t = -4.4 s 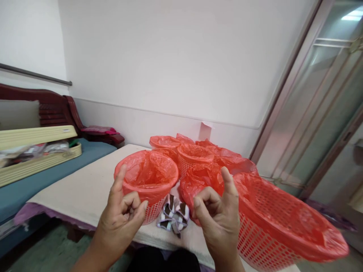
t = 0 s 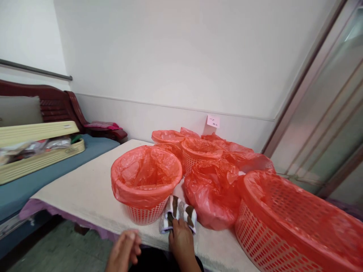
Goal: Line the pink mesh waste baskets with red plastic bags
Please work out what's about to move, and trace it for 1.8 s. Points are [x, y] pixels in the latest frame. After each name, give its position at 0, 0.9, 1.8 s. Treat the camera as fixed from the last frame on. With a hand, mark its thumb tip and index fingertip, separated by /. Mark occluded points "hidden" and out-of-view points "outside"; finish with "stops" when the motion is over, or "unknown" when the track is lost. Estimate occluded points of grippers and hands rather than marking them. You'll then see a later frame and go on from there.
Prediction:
left hand: [134, 232]/[137, 235] [122, 173]/[119, 177] [126, 182]/[121, 164]

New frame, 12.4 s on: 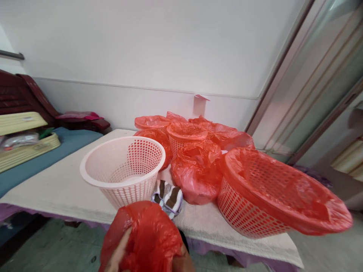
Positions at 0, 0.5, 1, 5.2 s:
red plastic bag: [143, 238] [150, 231] [156, 225] [161, 174]

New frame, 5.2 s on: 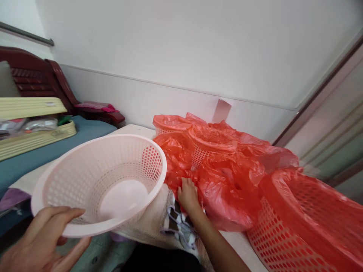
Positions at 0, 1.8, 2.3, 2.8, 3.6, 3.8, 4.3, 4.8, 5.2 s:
pink mesh waste basket: hidden hidden hidden [115, 188] [107, 189] [106, 190] [107, 188] [106, 189] [116, 188]
red plastic bag: [179, 182] [184, 189] stops
brown and white striped cloth: [179, 225] [179, 225] [179, 225] [179, 225] [180, 223] [181, 238] outside [175, 208] [177, 217]
right hand: [182, 188]/[181, 182] outside outside outside [191, 219]/[192, 216] [196, 232]/[193, 230] outside/[161, 256] [187, 202]/[187, 201] [188, 217]/[188, 214]

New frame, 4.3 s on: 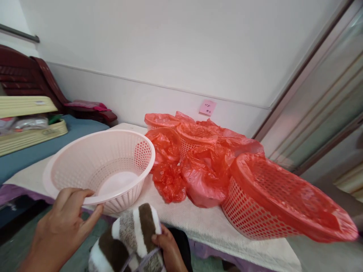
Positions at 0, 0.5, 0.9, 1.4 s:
pink mesh waste basket: [105, 171] [104, 171] [112, 170] [130, 177]
brown and white striped cloth: [129, 243] [164, 193] [164, 198] [169, 212]
left hand: [98, 201]/[93, 194] [98, 206]/[92, 198] [108, 193]/[103, 184] [116, 186]/[113, 183]
right hand: [154, 233]/[150, 224] [174, 187]/[174, 187] [173, 197]/[174, 195] [177, 211]/[178, 207]

